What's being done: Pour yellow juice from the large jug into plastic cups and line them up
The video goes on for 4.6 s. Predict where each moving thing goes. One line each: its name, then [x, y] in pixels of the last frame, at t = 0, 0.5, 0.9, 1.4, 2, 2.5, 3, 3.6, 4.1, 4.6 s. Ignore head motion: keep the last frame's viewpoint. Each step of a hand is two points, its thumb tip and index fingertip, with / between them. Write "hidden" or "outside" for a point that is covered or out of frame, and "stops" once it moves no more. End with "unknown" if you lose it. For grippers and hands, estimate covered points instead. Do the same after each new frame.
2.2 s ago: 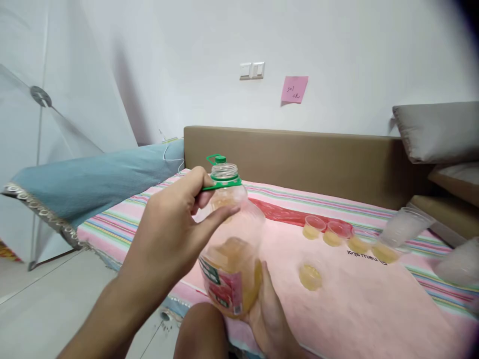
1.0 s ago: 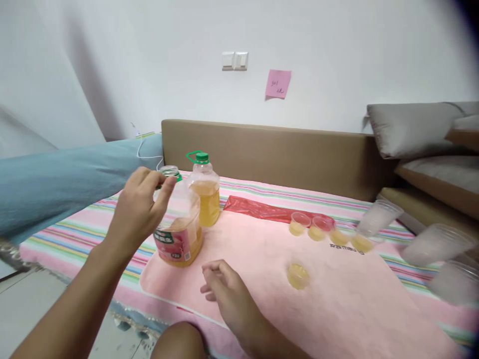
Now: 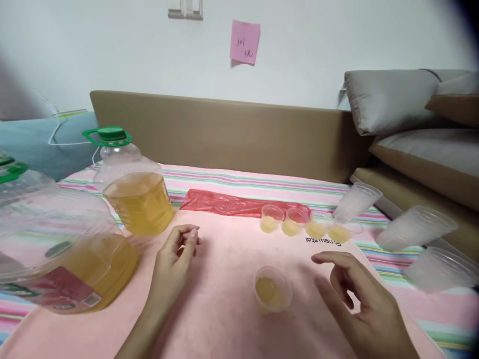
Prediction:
plastic cup of yellow juice: [272, 291] [274, 290] [274, 291] [275, 290] [275, 290] [274, 283] [254, 222] stops
left hand: [196, 233]/[197, 234] [201, 239]/[202, 239] [204, 241]/[205, 241] [207, 241]/[207, 242] [205, 240]/[209, 241] [198, 237]/[205, 248] [189, 235]/[199, 245] stops
right hand: [316, 276]/[318, 260] [266, 305]/[293, 281] [261, 304]/[293, 284] [263, 308]/[288, 268] [270, 303]/[287, 275] [265, 289]/[284, 266] [245, 221]/[262, 206] [244, 218]/[257, 203] [244, 221]/[254, 198] [241, 222]/[250, 195]

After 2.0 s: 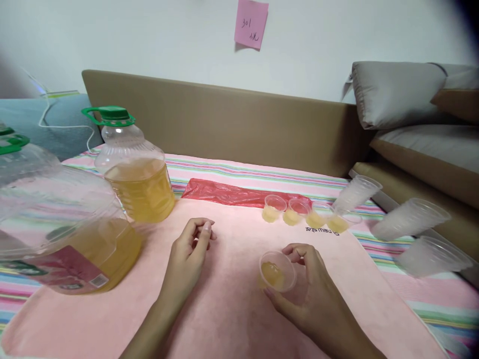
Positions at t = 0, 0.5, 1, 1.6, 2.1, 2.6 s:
plastic cup of yellow juice: [276, 273] [275, 267] [256, 211] stops
left hand: [211, 225]/[213, 226] [204, 221]/[210, 232] [196, 219]/[204, 229] stops
right hand: [274, 282]/[290, 258] [271, 270]/[289, 249] [250, 207]/[267, 193] [247, 206]/[260, 192] [247, 209]/[256, 187] [244, 210]/[253, 184]

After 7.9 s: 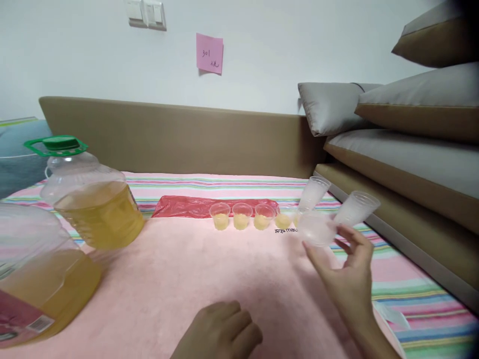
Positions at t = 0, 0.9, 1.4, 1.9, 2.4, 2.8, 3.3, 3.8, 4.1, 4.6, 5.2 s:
short stack of clear plastic cups: [315, 230] [243, 284] [242, 285] [242, 285] [243, 284] [266, 260] [344, 230] [360, 239] [367, 243] [369, 244] [360, 246]
empty clear plastic cup: hidden hidden hidden hidden [235, 283] [220, 264] [217, 291] [224, 290] [225, 290] stops
left hand: [273, 356]/[255, 342] [238, 307]/[225, 268] [237, 308]/[225, 271] [233, 308]/[223, 272] [231, 306]/[214, 271] [210, 284]/[185, 258] [212, 307]/[203, 264] [221, 309]/[214, 263] [226, 313]/[215, 261] [226, 305]/[210, 255] [191, 275]/[199, 271]
right hand: [309, 244]/[344, 226] [258, 296]/[261, 276] [257, 297]/[257, 281] [262, 297]/[257, 283] [262, 289]/[264, 274] [272, 271]/[285, 252] [333, 239]/[373, 231] unknown

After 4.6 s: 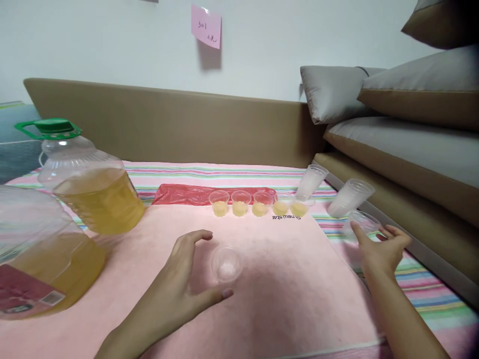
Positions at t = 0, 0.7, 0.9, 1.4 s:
left hand: [225, 281]/[209, 237] [192, 255]/[199, 253] [209, 280]/[210, 264] [223, 281]/[216, 272]
right hand: [348, 225]/[388, 231] [278, 245]/[283, 231] [228, 284]/[245, 247] [235, 277]/[251, 246]

